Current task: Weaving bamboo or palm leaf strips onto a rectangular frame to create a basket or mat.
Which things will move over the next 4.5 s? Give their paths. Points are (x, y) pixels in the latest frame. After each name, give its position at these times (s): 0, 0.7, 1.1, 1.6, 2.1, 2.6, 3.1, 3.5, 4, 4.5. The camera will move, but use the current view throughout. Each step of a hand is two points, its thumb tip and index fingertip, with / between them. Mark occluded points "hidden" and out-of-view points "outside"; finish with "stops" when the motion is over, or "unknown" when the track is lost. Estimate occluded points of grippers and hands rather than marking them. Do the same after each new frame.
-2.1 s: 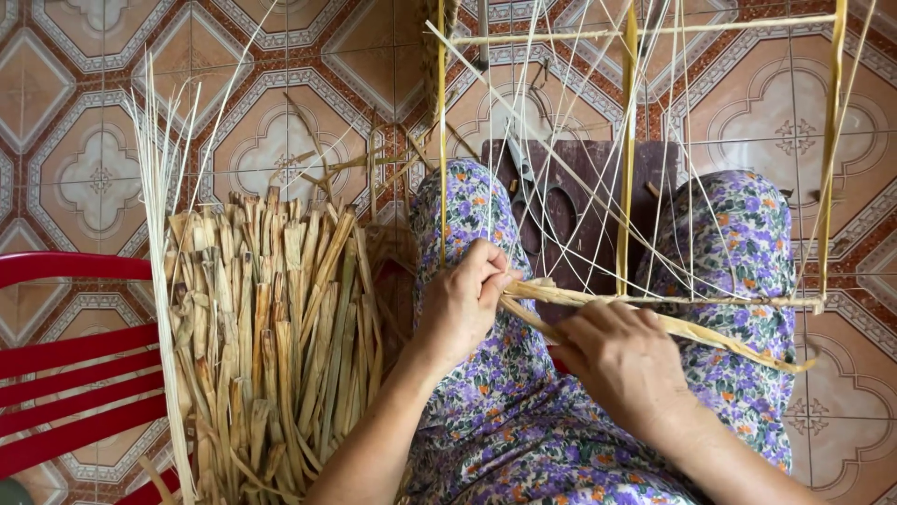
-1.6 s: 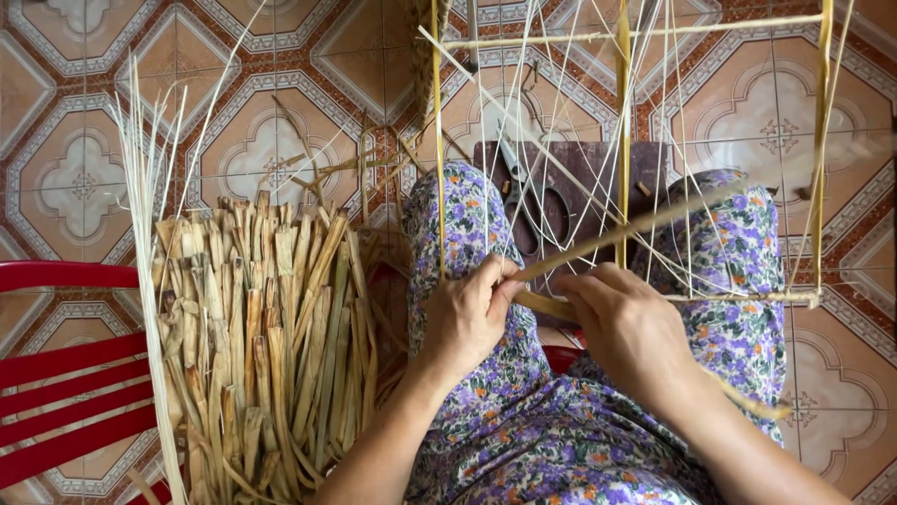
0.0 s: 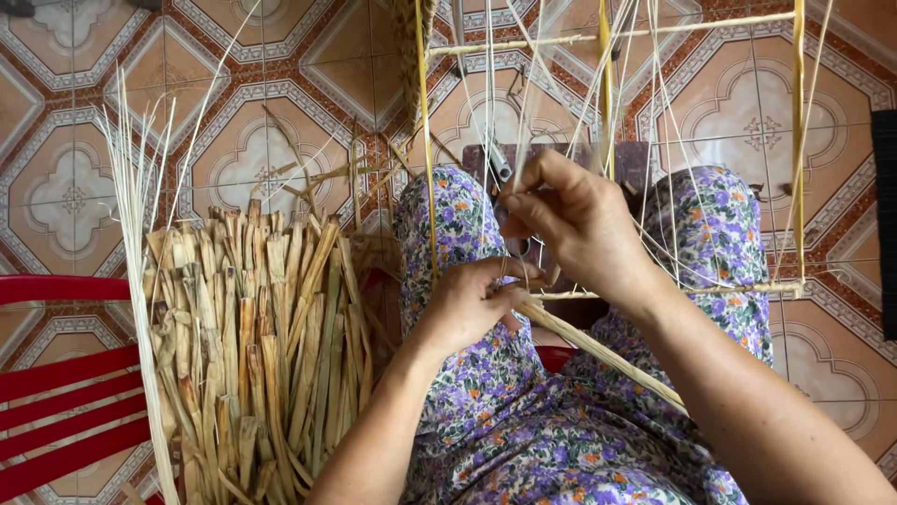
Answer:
long yellowish dried leaf strip: (610, 353) (621, 364) (564, 319) (693, 330) (670, 258) (709, 306) (647, 262) (627, 294) (605, 294) (600, 302)
tan dried leaf strip with brown tip: (554, 269) (567, 294) (667, 294) (694, 300) (688, 311) (602, 333) (640, 327) (627, 331) (618, 332) (621, 268)
left hand: (529, 290)/(535, 279) (507, 272)/(477, 262) (526, 271)/(520, 265) (536, 287)/(539, 278) (528, 284)/(525, 283) (529, 285)/(530, 280) (534, 277)/(534, 280) (551, 272)/(554, 272) (560, 278)/(558, 269) (565, 289)/(551, 288)
right hand: (518, 200)/(514, 197) (583, 297)/(587, 293) (585, 320)/(588, 308) (554, 298)/(545, 280) (557, 276)/(565, 280) (629, 219)/(639, 213) (846, 239)/(806, 266) (611, 294)/(626, 283) (625, 306)/(650, 297) (611, 296)/(609, 282)

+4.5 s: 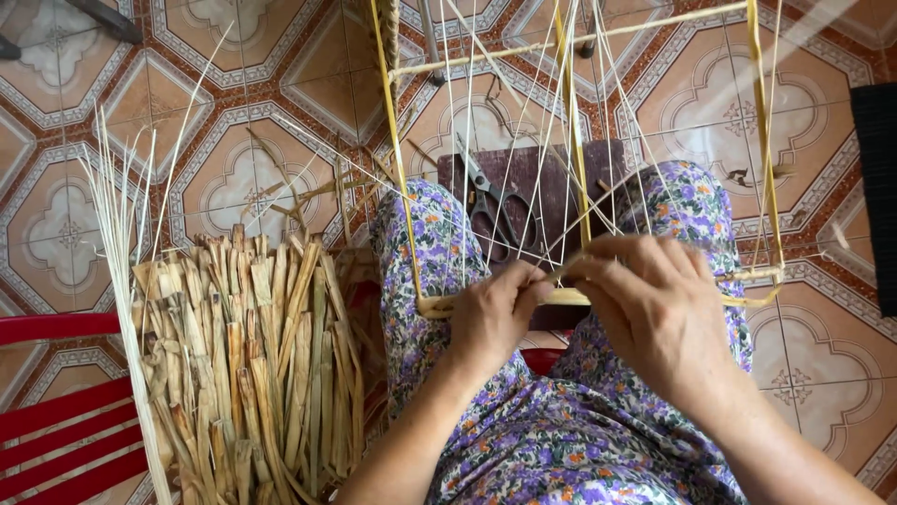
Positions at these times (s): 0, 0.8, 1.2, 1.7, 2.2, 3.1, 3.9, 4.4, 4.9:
long yellowish dried leaf strip: (577, 296) (582, 317) (613, 332) (613, 326) (612, 320) (592, 314) (725, 241) (639, 285) (618, 277)
tan dried leaf strip with brown tip: (596, 261) (616, 240) (580, 239) (726, 323) (599, 286) (674, 285) (633, 312) (623, 308) (623, 304)
left hand: (547, 285)/(534, 285) (529, 282)/(526, 270) (531, 284)/(528, 278) (551, 282)/(558, 276) (548, 267)/(555, 277) (552, 269)/(546, 260) (557, 269)/(554, 263) (579, 279)/(583, 276) (583, 259)/(576, 264)
right hand: (582, 290)/(580, 276) (550, 258)/(546, 249) (660, 207)/(665, 199) (581, 166)/(552, 180) (615, 298)/(628, 285) (602, 338)/(601, 324) (627, 249)/(625, 253) (623, 289)/(640, 266) (633, 283)/(650, 277)

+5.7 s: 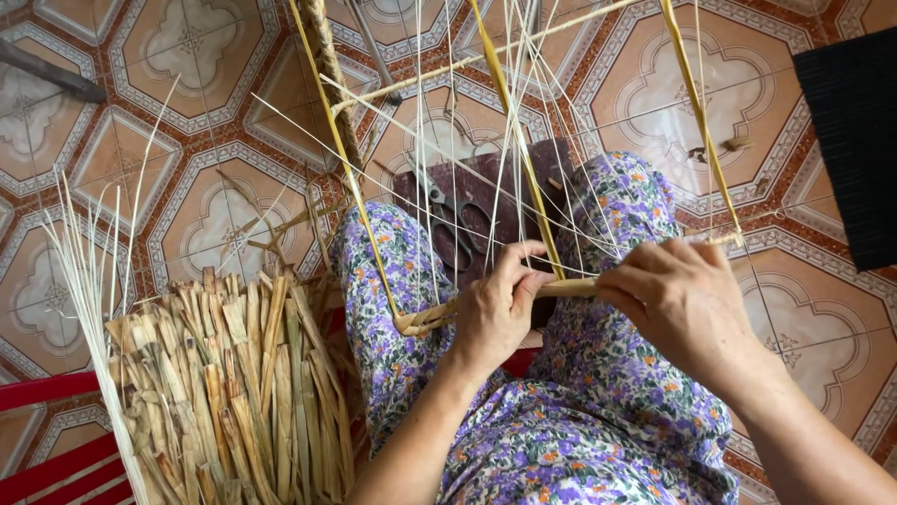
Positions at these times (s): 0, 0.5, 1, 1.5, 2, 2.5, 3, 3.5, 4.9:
rectangular yellow basket frame with white strands: (524, 161) (521, 161) (519, 165) (529, 157) (519, 167) (503, 172) stops
long yellowish dried leaf strip: (582, 288) (690, 311) (572, 291) (585, 291) (609, 310) (577, 313) (585, 314) (589, 323) (603, 371)
tan dried leaf strip with brown tip: (582, 286) (547, 204) (526, 194) (567, 221) (644, 285) (614, 295) (618, 291) (615, 298) (567, 291)
long pale dried leaf strip: hidden hidden hidden hidden hidden hidden (283, 314) (281, 276) (705, 318)
left hand: (544, 272)/(539, 253) (539, 270)/(528, 272) (535, 266)/(531, 258) (549, 283)/(519, 252) (531, 301)/(539, 285) (510, 299)/(512, 284) (304, 329)/(288, 333) (273, 283)/(272, 277) (510, 275)/(513, 267)
right hand: (608, 299)/(607, 282) (571, 277)/(573, 268) (558, 242)/(548, 209) (592, 244)/(596, 233) (620, 277)/(616, 271) (604, 294)/(612, 286) (601, 294)/(599, 287) (600, 304)/(590, 290) (554, 300)/(562, 287)

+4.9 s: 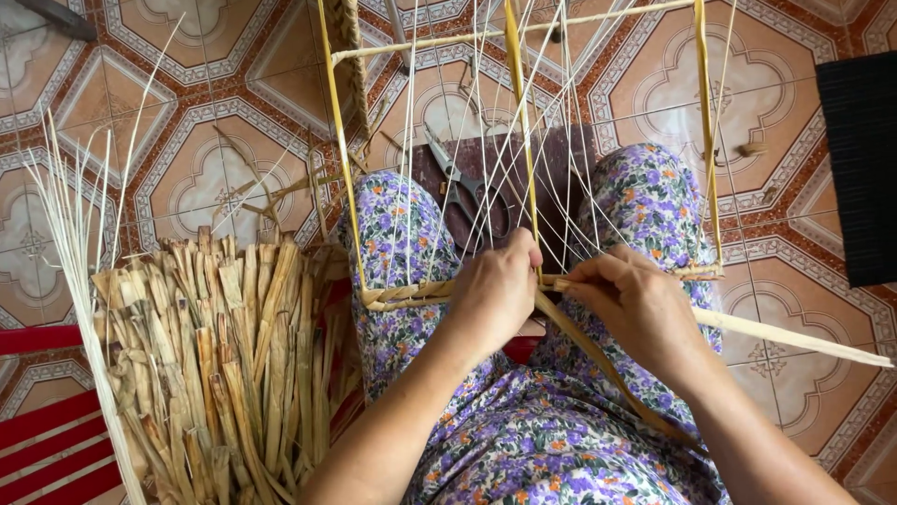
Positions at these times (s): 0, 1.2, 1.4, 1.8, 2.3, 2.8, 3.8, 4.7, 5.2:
long yellowish dried leaf strip: (610, 368) (613, 369) (612, 368) (618, 364) (693, 258) (679, 204) (683, 274) (685, 223) (604, 284)
tan dried leaf strip with brown tip: (582, 285) (664, 276) (664, 278) (601, 284) (589, 285) (578, 303) (610, 317) (648, 333) (635, 324)
long pale dried leaf strip: (722, 321) (692, 324) (691, 322) (736, 327) (762, 341) (763, 412) (623, 352) (661, 376) (668, 383)
left hand: (523, 264)/(527, 256) (515, 256)/(520, 245) (526, 260)/(522, 246) (530, 286)/(541, 254) (549, 274)/(552, 273) (557, 272)/(555, 264) (550, 274)/(552, 269) (569, 267)/(559, 264) (579, 278)/(580, 269)
right hand: (570, 291)/(579, 279) (552, 260)/(552, 259) (556, 265)/(555, 258) (603, 302)/(604, 291) (613, 321)/(608, 303) (567, 292)/(584, 291) (572, 256)/(572, 252) (743, 224)/(758, 164) (598, 283)/(607, 256)

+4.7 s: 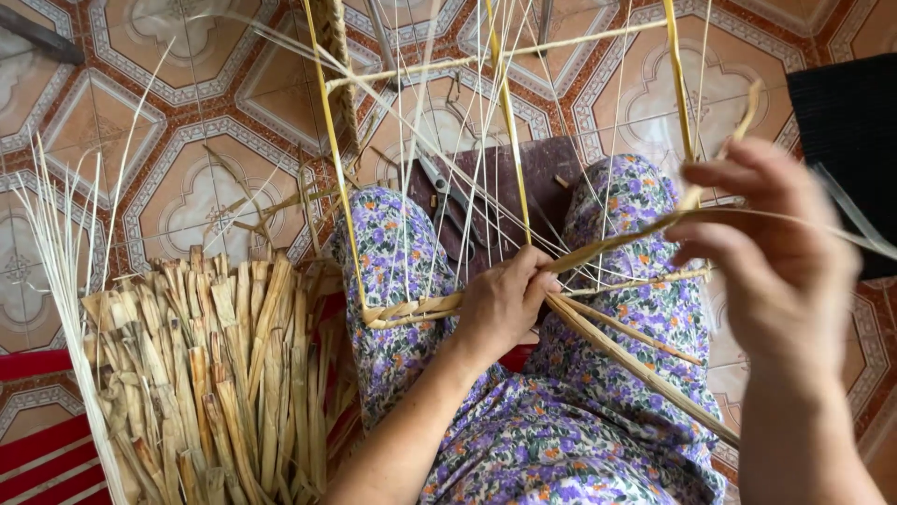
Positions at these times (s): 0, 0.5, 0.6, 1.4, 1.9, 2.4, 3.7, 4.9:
long yellowish dried leaf strip: (659, 224) (585, 285) (591, 287) (591, 295) (608, 373) (614, 354) (630, 353) (626, 269)
tan dried leaf strip with brown tip: (631, 331) (616, 323) (618, 323) (598, 296) (599, 266) (596, 264) (586, 279) (624, 295)
long pale dried leaf strip: (645, 373) (650, 378) (652, 383) (751, 311) (732, 322) (732, 294) (732, 324) (671, 358)
left hand: (552, 271)/(543, 269) (561, 281)/(562, 272) (558, 279)/(560, 273) (563, 292)/(563, 272) (564, 291)/(555, 280) (558, 291)/(553, 280) (560, 289)/(555, 274) (594, 291)/(580, 278)
right hand: (705, 220)/(715, 164) (579, 284)/(586, 258) (596, 298)/(608, 280) (610, 306)/(600, 283) (581, 288)/(564, 277) (599, 279)/(591, 276) (605, 281)/(625, 275) (635, 269)/(633, 260)

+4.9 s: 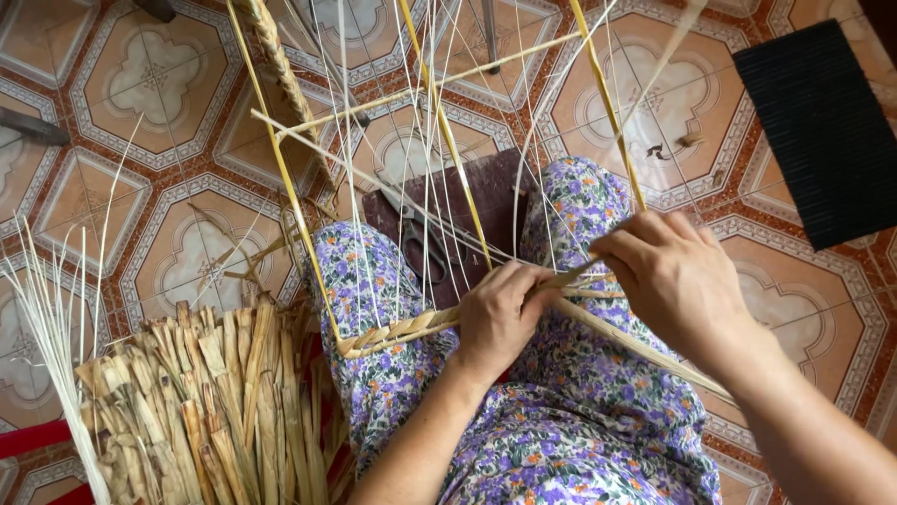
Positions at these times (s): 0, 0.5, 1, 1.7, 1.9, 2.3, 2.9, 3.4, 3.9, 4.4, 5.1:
rectangular yellow basket frame with white strands: (460, 182) (462, 183) (466, 183) (469, 186) (470, 179) (456, 192) (428, 187) (432, 187) stops
long yellowish dried leaf strip: (589, 267) (660, 247) (685, 279) (610, 284) (603, 270) (585, 278) (555, 286) (620, 293) (563, 290) (564, 348) (571, 314)
tan dried leaf strip with brown tip: (591, 293) (569, 306) (598, 310) (602, 310) (596, 297) (590, 311) (556, 321) (544, 315) hidden hidden hidden
long pale dried leaf strip: (645, 351) (632, 402) (631, 389) (644, 408) (655, 388) (660, 405) (620, 417) (622, 416) (661, 317) (676, 348) (631, 178)
left hand: (562, 293)/(547, 281) (549, 285)/(537, 281) (543, 279)/(537, 276) (570, 286)/(572, 272) (564, 270)/(566, 272) (548, 286)/(533, 279) (539, 283)/(524, 281) (517, 279)/(506, 281) (541, 293)/(530, 287) (534, 302)/(527, 290) (532, 266)/(527, 265)
right hand: (596, 266)/(595, 257) (577, 296)/(570, 283) (555, 241)/(555, 236) (598, 290)/(595, 257) (609, 274)/(622, 267) (593, 285)/(611, 287) (565, 287)/(580, 283) (554, 364)/(569, 314) (607, 271)/(587, 252) (553, 314)/(536, 287) (604, 279)/(592, 280)

